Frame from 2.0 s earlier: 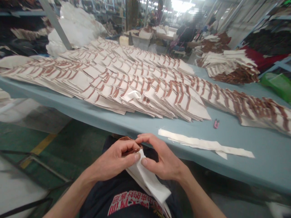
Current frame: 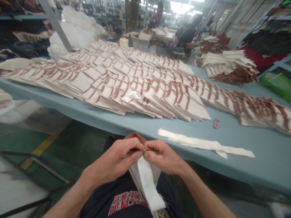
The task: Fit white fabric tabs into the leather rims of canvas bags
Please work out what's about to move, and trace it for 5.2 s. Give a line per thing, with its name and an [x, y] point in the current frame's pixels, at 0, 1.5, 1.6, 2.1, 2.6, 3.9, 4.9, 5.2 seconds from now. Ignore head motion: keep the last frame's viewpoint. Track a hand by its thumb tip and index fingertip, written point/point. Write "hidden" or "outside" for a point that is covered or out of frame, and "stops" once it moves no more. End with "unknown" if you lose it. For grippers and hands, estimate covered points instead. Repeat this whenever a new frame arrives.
white fabric tab: [148, 185] [146, 194] [148, 194] [151, 191] [154, 190] [157, 187] stops
left hand: [141, 151]/[143, 157] [142, 155]/[133, 168] [143, 156]/[133, 170] [146, 157]/[138, 168] [144, 156]/[140, 166] [143, 155]/[143, 165] [141, 154]/[147, 158] [143, 154]/[144, 159]
right hand: [145, 157]/[151, 159] [147, 162]/[154, 169] [149, 162]/[154, 170] [149, 161]/[152, 169] [149, 156]/[153, 167] [148, 150]/[158, 163] [150, 147]/[155, 162] [151, 147]/[156, 161]

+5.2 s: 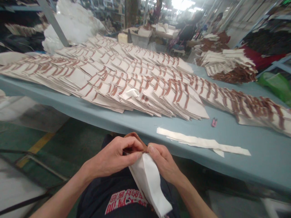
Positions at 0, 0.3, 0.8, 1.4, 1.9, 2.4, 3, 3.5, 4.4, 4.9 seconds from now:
left hand: [141, 153]/[142, 158] [139, 154]/[142, 160] [141, 155]/[138, 166] [135, 152]/[135, 157] [133, 154]/[135, 162] [139, 157]/[140, 162] [137, 156]/[140, 163] [136, 157]/[137, 164] [136, 152]/[137, 160] [139, 157]/[141, 162]
right hand: [149, 145]/[153, 160] [148, 145]/[153, 160] [147, 145]/[152, 161] [146, 145]/[149, 159] [148, 146]/[150, 161] [147, 154]/[152, 162] [142, 156]/[150, 163] [143, 157]/[149, 162] [142, 155]/[149, 161] [145, 159]/[151, 165]

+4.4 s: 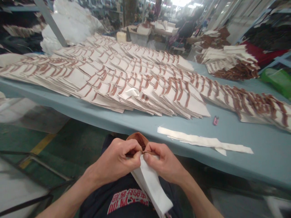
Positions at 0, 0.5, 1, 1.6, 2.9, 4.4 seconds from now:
left hand: [137, 153]/[138, 161] [140, 158]/[142, 163] [139, 158]/[139, 164] [138, 160]/[139, 166] [142, 156]/[138, 165] [145, 157]/[140, 162]

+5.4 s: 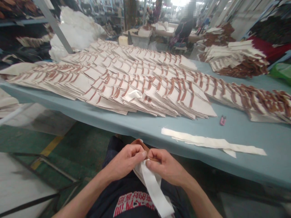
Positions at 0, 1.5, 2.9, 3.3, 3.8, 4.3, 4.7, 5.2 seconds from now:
canvas bag with brown leather rim: [142, 171] [140, 171] [141, 167] [135, 162] [136, 164] [139, 165] [140, 165] [144, 167]
white fabric tab: [154, 190] [152, 184] [153, 187] [148, 177] [146, 179] [147, 182] [149, 182] [152, 184]
left hand: [148, 154]/[141, 162] [146, 155]/[140, 161] [143, 145]/[139, 162] [136, 134]/[135, 158] [139, 151]/[139, 159] [137, 156]/[138, 162] [138, 157]/[146, 162] [135, 161]/[150, 160]
right hand: [146, 163]/[153, 166] [141, 162]/[149, 164] [142, 163]/[153, 164] [139, 155]/[151, 159] [141, 155]/[149, 159] [143, 159]/[150, 163] [144, 161]/[149, 163] [147, 160]/[148, 162]

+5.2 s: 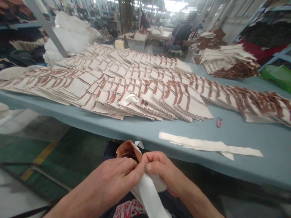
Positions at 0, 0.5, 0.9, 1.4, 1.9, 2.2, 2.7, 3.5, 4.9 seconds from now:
canvas bag with brown leather rim: [141, 179] [138, 182] [140, 182] [143, 192] [146, 199] [142, 190] [142, 190] [147, 186] [145, 192]
white fabric tab: [150, 198] [150, 201] [150, 202] [157, 202] [157, 214] [149, 201] [149, 203] [159, 204] [159, 207]
left hand: [131, 173]/[147, 170] [136, 165]/[135, 180] [142, 171]/[134, 185] [150, 170]/[136, 181] [156, 183]/[136, 191] [146, 179]/[132, 182] [148, 179]/[134, 180] [155, 171]/[135, 182] [152, 174]/[136, 185]
right hand: [144, 171]/[145, 173] [148, 175]/[152, 179] [148, 175]/[152, 182] [147, 175]/[156, 185] [154, 181]/[163, 189] [148, 172]/[156, 184] [153, 177]/[152, 188] [148, 173]/[158, 179] [151, 172]/[162, 178]

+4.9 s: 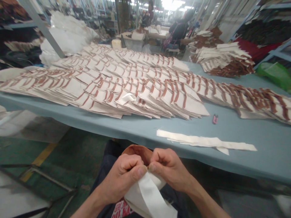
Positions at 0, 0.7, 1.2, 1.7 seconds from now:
white fabric tab: [153, 197] [151, 194] [150, 197] [148, 201]

